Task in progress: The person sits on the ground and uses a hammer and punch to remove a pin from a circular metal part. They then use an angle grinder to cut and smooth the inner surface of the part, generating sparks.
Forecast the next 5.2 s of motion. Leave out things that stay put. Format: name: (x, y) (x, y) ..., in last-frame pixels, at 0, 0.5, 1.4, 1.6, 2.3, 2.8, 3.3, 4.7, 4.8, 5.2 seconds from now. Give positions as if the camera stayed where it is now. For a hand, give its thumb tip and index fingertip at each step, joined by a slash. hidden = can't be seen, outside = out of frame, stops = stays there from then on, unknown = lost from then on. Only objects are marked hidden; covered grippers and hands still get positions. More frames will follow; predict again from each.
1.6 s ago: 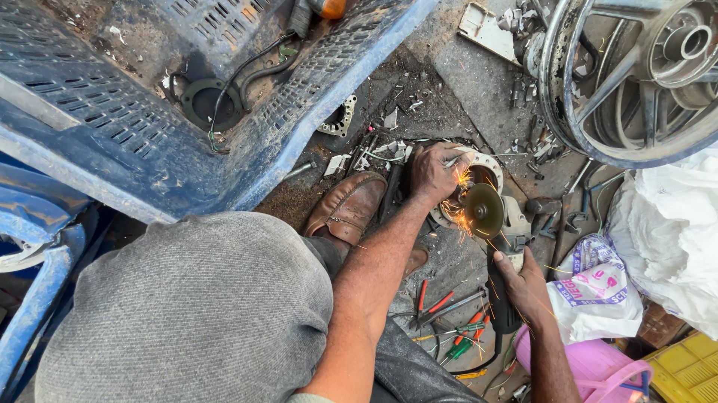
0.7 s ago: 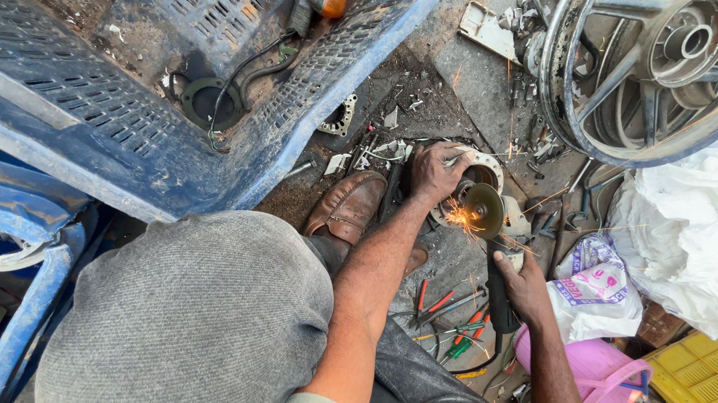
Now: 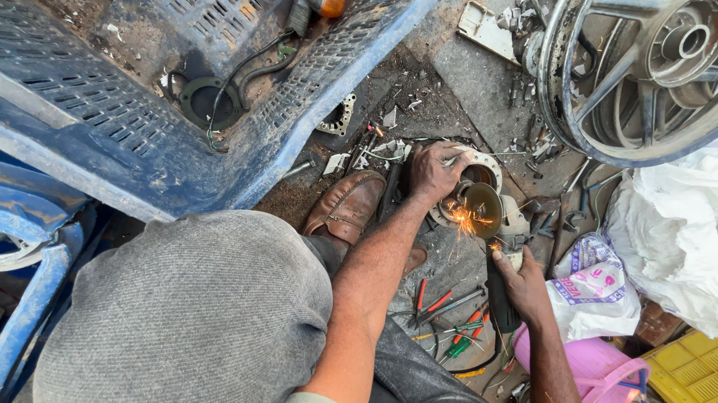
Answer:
angle grinder: (505, 252) (505, 252) (505, 252) (505, 252) (592, 306) (608, 337) (586, 326) (495, 257) (493, 257) (490, 253)
left hand: (478, 151)/(470, 146) (478, 151)/(471, 147) (479, 150)/(473, 146) (478, 151)/(472, 146) (468, 151)/(461, 146) (448, 157)/(441, 136) (449, 157)/(448, 149) (455, 152)/(448, 146) stops
right hand: (497, 253)/(502, 249) (497, 254)/(502, 247) (497, 254)/(502, 249) (497, 255)/(499, 256) (600, 310)/(591, 302) (619, 342)/(599, 333) (591, 331)/(577, 324) (495, 252)/(494, 247) (492, 252)/(492, 248) (488, 250)/(492, 246)

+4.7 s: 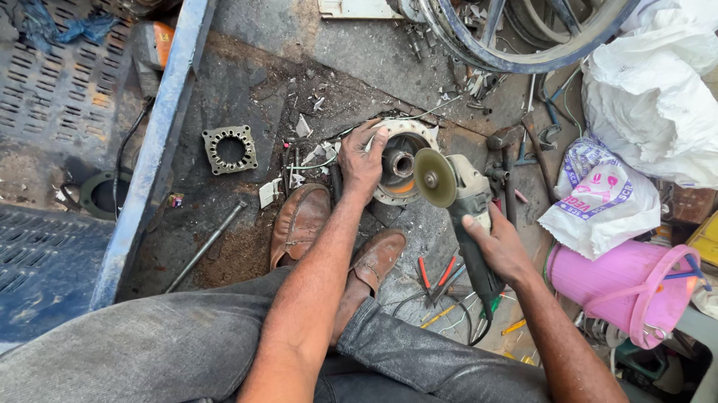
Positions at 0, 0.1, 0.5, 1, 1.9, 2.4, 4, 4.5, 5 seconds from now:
angle grinder: (470, 221) (468, 221) (465, 217) (464, 217) (463, 215) (463, 216) hidden hidden (433, 165)

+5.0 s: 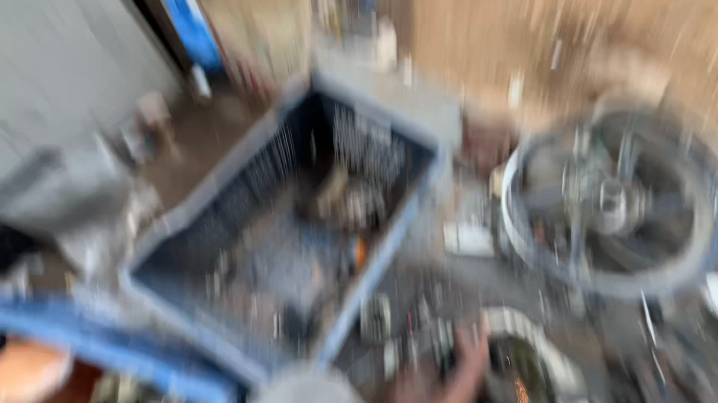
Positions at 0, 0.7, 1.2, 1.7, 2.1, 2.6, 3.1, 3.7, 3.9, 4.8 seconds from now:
angle grinder: (550, 386) outside outside outside outside outside outside outside stops
left hand: (491, 317)/(475, 314) (488, 315)/(476, 306) (493, 326)/(489, 323) (491, 326)/(490, 323) (489, 327)/(486, 325) stops
right hand: (542, 391)/(559, 375) outside outside outside outside outside outside outside outside outside

